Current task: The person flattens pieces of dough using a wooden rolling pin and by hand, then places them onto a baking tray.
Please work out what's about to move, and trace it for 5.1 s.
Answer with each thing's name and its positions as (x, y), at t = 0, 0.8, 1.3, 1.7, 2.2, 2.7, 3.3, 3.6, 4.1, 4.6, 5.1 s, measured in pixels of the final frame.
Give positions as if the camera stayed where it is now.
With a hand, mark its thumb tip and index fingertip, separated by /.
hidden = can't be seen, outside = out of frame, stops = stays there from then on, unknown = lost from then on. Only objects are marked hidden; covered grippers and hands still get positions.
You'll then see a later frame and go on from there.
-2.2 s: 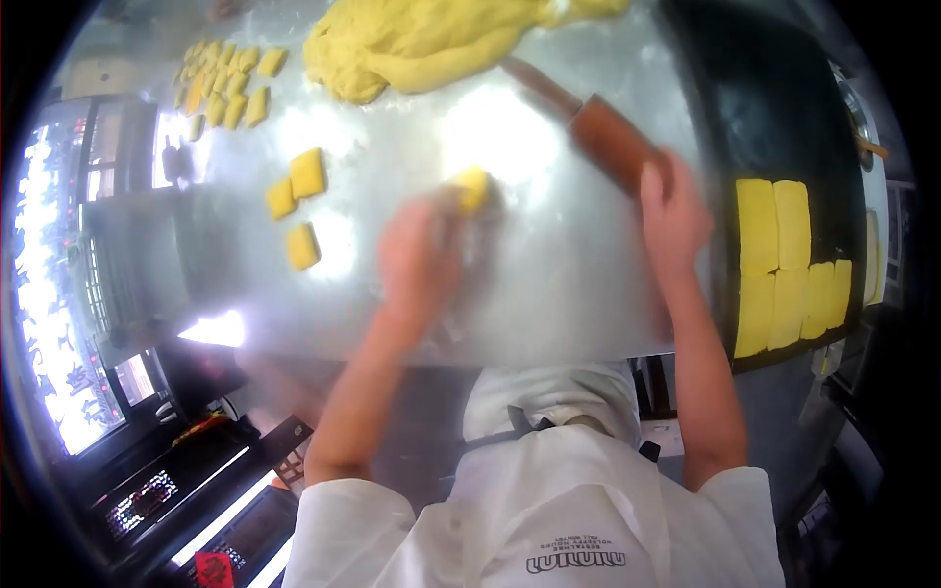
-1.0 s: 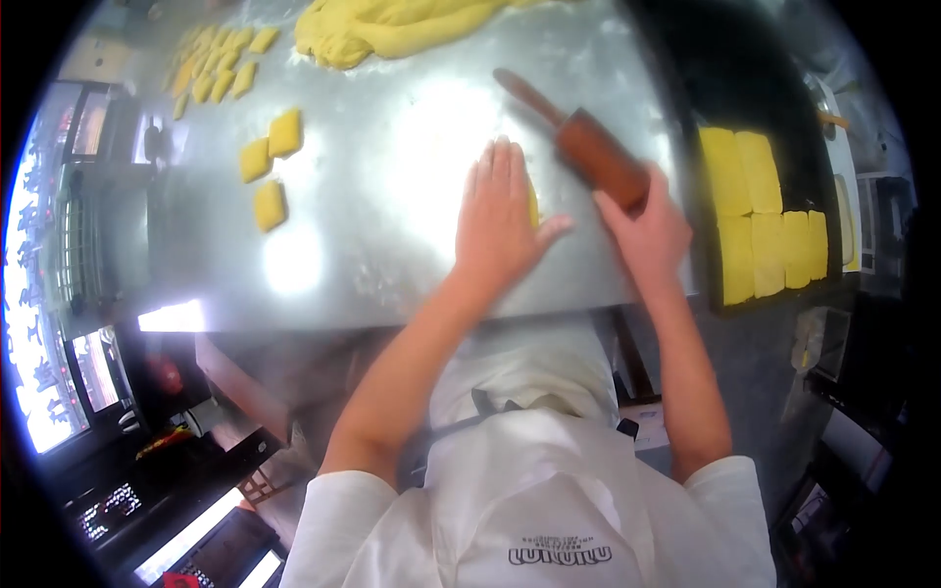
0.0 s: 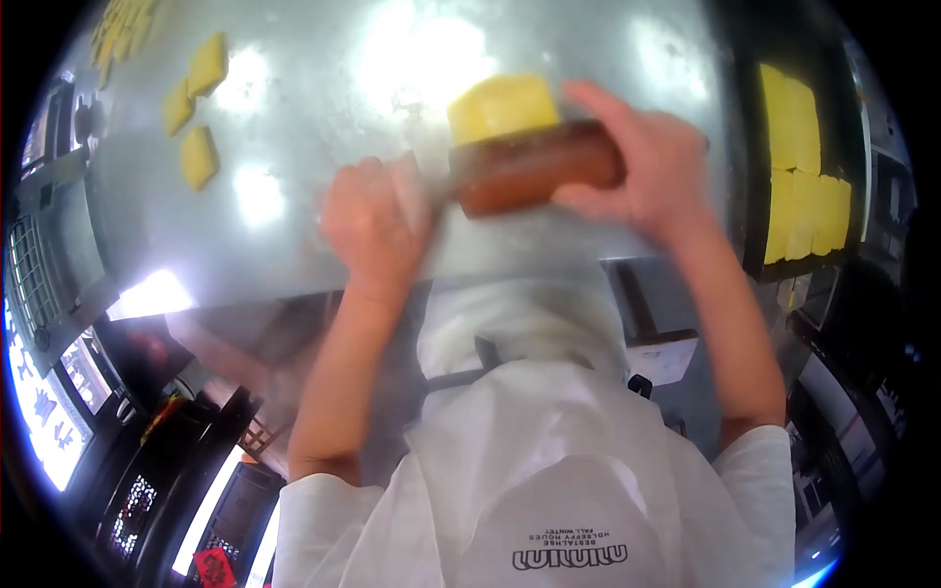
wooden rolling pin: (537, 168) (637, 57) (684, 88) (678, 86) (667, 83) (646, 89) (542, 198) (541, 183) (663, 75) (698, 100) (693, 94)
yellow dough piece: (506, 129) (506, 129) (562, 148) (532, 158) (542, 165) (519, 144) (519, 144) (519, 144) (531, 156) (532, 150) (537, 162)
left hand: (401, 167)/(388, 154) (478, 93)/(440, 54) (520, 183)/(540, 144) (552, 124)/(541, 70) (604, 121)/(573, 22) (508, 133)/(449, 58) (415, 168)/(401, 193) (414, 161)/(405, 194) (491, 100)/(460, 77) (518, 148)/(482, 127) (571, 165)/(510, 71)
right hand: (553, 178)/(565, 89) (685, 79)/(688, 67) (714, 128)/(718, 112) (710, 125)/(719, 106) (692, 122)/(712, 102) (655, 134)/(689, 87) (566, 212)/(582, 122) (570, 213)/(590, 116) (696, 109)/(706, 86) (715, 140)/(736, 121) (713, 135)/(734, 113)

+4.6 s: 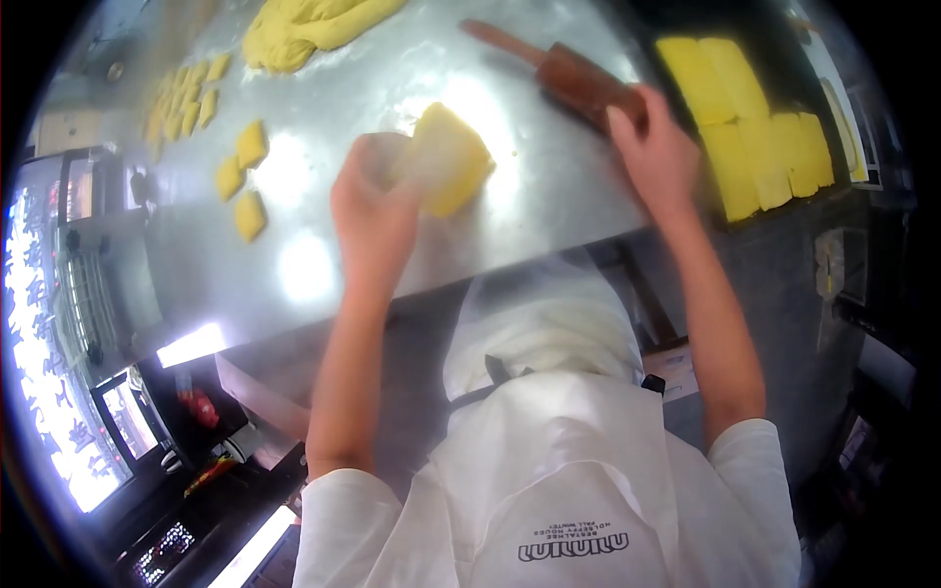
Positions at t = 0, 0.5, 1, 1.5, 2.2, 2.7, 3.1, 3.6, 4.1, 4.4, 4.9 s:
wooden rolling pin: (591, 90) (584, 87) (582, 89) (435, 183) (522, 87) (548, 97) (552, 95) (493, 151) (569, 117) (551, 109) (524, 116)
yellow dough piece: (445, 159) (470, 173) (440, 184) (428, 187) (436, 183) (411, 158) (439, 172) (440, 180) (448, 180) (443, 177) (437, 182)
left hand: (431, 157)/(414, 153) (495, 170)/(431, 117) (543, 174)/(490, 122) (346, 155)/(343, 146) (417, 155)/(400, 142) (382, 138)/(374, 134) (418, 191)/(408, 185) (406, 157)/(376, 133) (455, 154)/(449, 123) (484, 148)/(435, 88) (380, 164)/(351, 131)
right hand: (613, 114)/(635, 93) (607, 110)/(630, 87) (608, 108)/(629, 83) (457, 204)/(467, 154) (540, 90)/(558, 78) (573, 113)/(593, 95) (574, 116)/(597, 99) (504, 182)/(516, 171) (579, 161)/(616, 114) (564, 149)/(599, 94) (538, 151)/(561, 93)

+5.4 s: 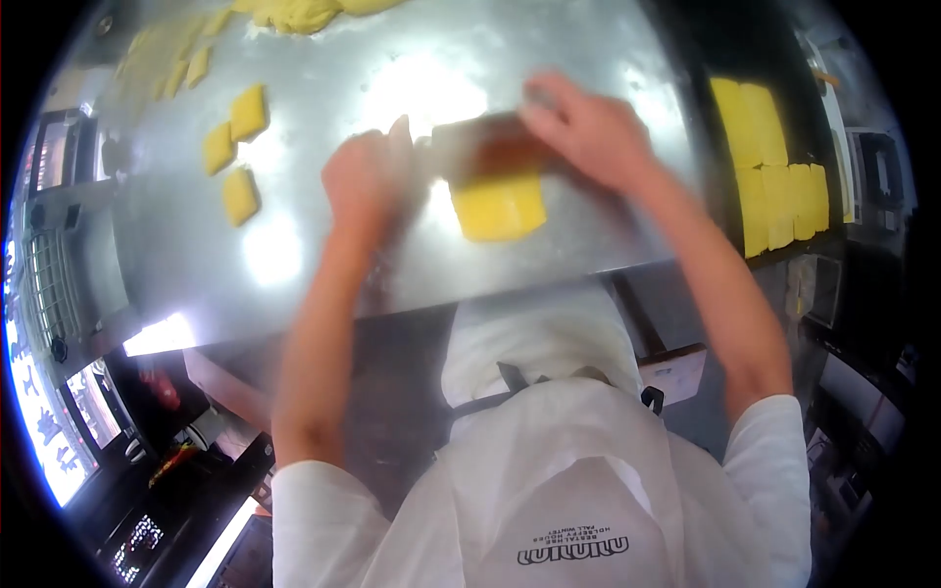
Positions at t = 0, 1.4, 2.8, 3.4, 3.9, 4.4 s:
wooden rolling pin: (496, 148) (613, 107) (603, 116) stops
left hand: (398, 135)/(389, 150) (552, 264)/(531, 169) (535, 222)/(478, 149) (498, 252)/(446, 188) (484, 267)/(467, 224) (487, 269)/(478, 228)
right hand: (526, 117)/(538, 94) (625, 143)/(656, 114) (510, 187)/(503, 139) (514, 132)/(509, 82) (476, 186)/(472, 106) (510, 245)/(510, 163)

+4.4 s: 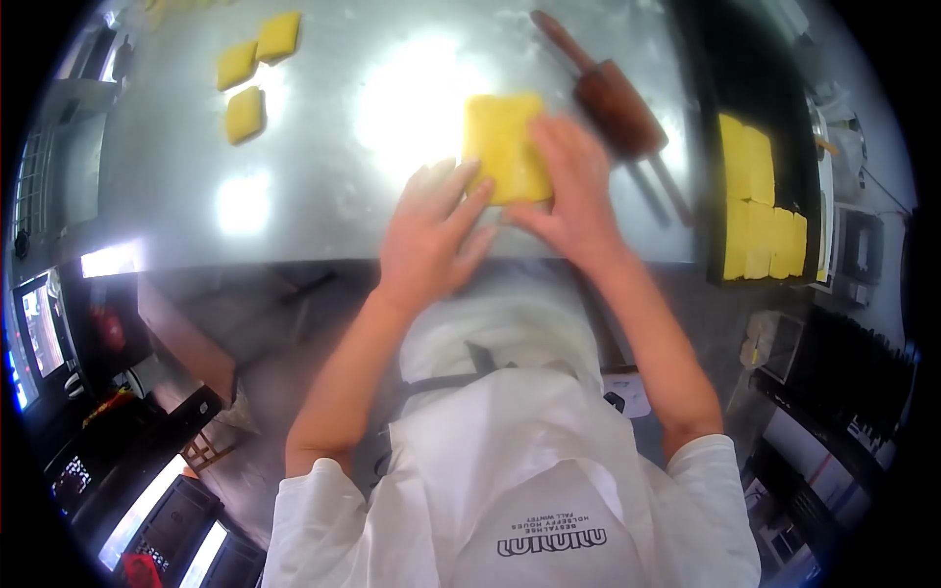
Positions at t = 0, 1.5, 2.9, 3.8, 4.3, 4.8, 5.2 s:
wooden rolling pin: (620, 112) (536, 177) (658, 107) stops
yellow dough piece: (509, 148) (511, 126) (525, 152) (533, 164) (540, 162) (535, 162) (544, 167)
left hand: (485, 227)/(487, 183) (435, 144)/(416, 177) (530, 116)/(510, 101) (527, 111)/(518, 74) (574, 233)/(531, 147) (567, 236)/(525, 149) (500, 143)/(501, 101)
right hand: (512, 210)/(535, 127) (554, 178)/(563, 122) (667, 133)/(687, 127) (663, 140)/(691, 133) (630, 106)/(612, 78) (597, 157)/(599, 122) (659, 185)/(653, 163)

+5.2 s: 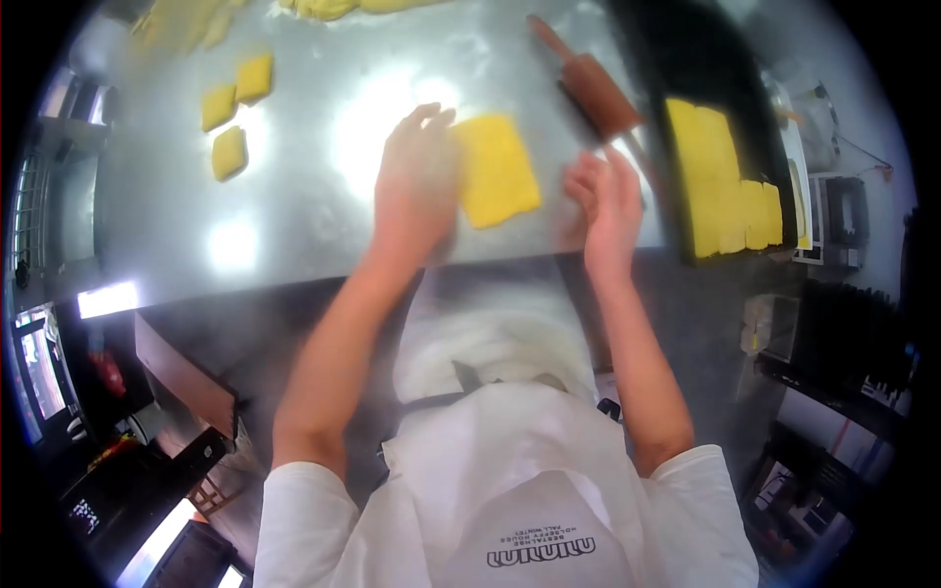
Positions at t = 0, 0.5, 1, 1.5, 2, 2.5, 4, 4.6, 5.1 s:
yellow dough piece: (494, 169) (479, 170) (676, 158) (760, 146) (749, 150) stops
yellow dough piece: (254, 78) (254, 78) (254, 78) (254, 78) (254, 78) (254, 78) (254, 78) (254, 78) (272, 103)
left hand: (450, 152)/(447, 114) (480, 148)/(467, 135) (713, 135)/(695, 111) (768, 122)/(759, 118) (762, 130)/(751, 126) (751, 126)/(745, 119) (753, 155)/(763, 128) (510, 95)/(496, 74) (261, 92)/(243, 94)
right hand: (608, 170)/(603, 153) (598, 197)/(595, 177) (695, 191)/(674, 169) (770, 161)/(765, 169) (767, 165)/(765, 177) (764, 176)/(765, 187) (775, 122)/(775, 116) (603, 99)/(601, 45) (581, 109)/(612, 66)

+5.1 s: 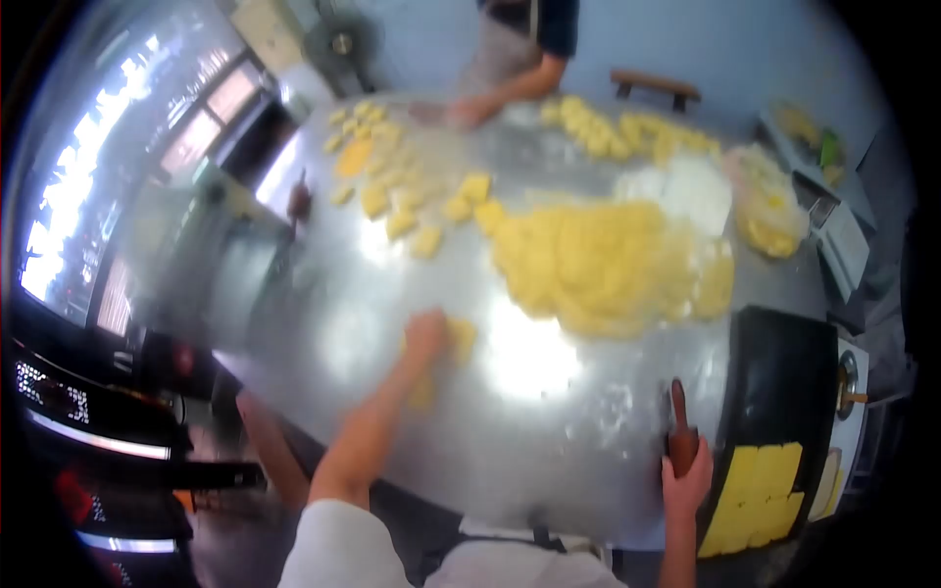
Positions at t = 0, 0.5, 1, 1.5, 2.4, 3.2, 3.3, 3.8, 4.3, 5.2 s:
wooden rolling pin: (682, 451) (674, 455) (666, 476) (660, 484) (674, 462) (667, 451) (664, 452) (666, 440) (660, 434) (590, 474)
yellow dough piece: (457, 340) (520, 359) (601, 433) (601, 433) hidden (596, 449) (605, 457) (597, 475) (595, 470) (593, 462)
left hand: (452, 332)/(436, 322) (526, 367)/(515, 349) (680, 314)/(685, 274) (719, 215)/(704, 183) (637, 454)/(643, 405) (581, 474)/(596, 458) (588, 489)/(608, 458) (589, 496)/(610, 453) (627, 482)/(626, 439) (549, 444)/(530, 455)
right hand: (668, 464)/(704, 437) (662, 464)/(699, 437) (659, 494)/(698, 480) (660, 491)/(696, 482) (669, 485)/(701, 473) (668, 486)/(697, 468) (667, 487)/(695, 469) (667, 478)/(698, 450) (656, 463)/(688, 434) (599, 489)/(631, 445)

